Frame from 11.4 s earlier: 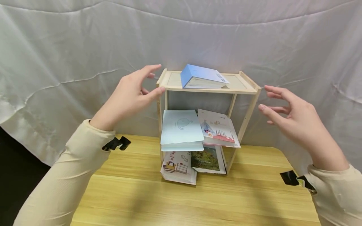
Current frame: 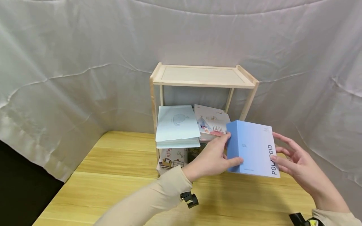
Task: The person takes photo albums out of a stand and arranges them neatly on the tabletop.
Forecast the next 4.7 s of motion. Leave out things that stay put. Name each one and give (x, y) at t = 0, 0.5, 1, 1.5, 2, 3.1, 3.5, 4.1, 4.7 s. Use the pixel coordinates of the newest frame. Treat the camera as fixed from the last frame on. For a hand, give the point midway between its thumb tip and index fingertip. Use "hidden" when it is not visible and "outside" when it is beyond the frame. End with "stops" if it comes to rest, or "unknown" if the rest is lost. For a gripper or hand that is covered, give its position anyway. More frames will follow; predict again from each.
blue Polaroid photo album: (253, 149) (259, 158) (267, 162) (267, 163) (263, 161) (254, 160) (252, 161) stops
left hand: (236, 146) (245, 154) (253, 158) (255, 161) (253, 162) (245, 167) stops
right hand: (273, 146) (280, 156) (289, 161) (286, 162) (278, 160) (268, 159) (266, 159) stops

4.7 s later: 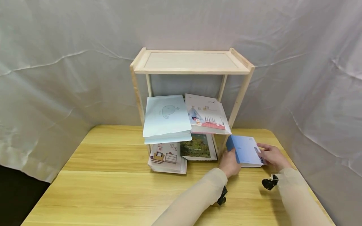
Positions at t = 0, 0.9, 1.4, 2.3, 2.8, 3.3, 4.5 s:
blue Polaroid photo album: (245, 151) (245, 150) (245, 151) (241, 158) stops
left hand: (239, 156) (239, 156) (239, 156) (235, 163) (220, 157) (206, 154) (154, 145)
right hand: (259, 149) (259, 151) (259, 151) (253, 141) (241, 139) (231, 140) (200, 139)

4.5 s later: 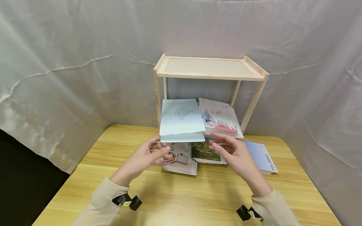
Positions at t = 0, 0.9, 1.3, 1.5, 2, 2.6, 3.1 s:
left hand: (169, 143) (163, 130) (164, 129) (164, 128) (163, 122) stops
right hand: (212, 140) (205, 135) (205, 134) (205, 134) (204, 134) (204, 134) (205, 132)

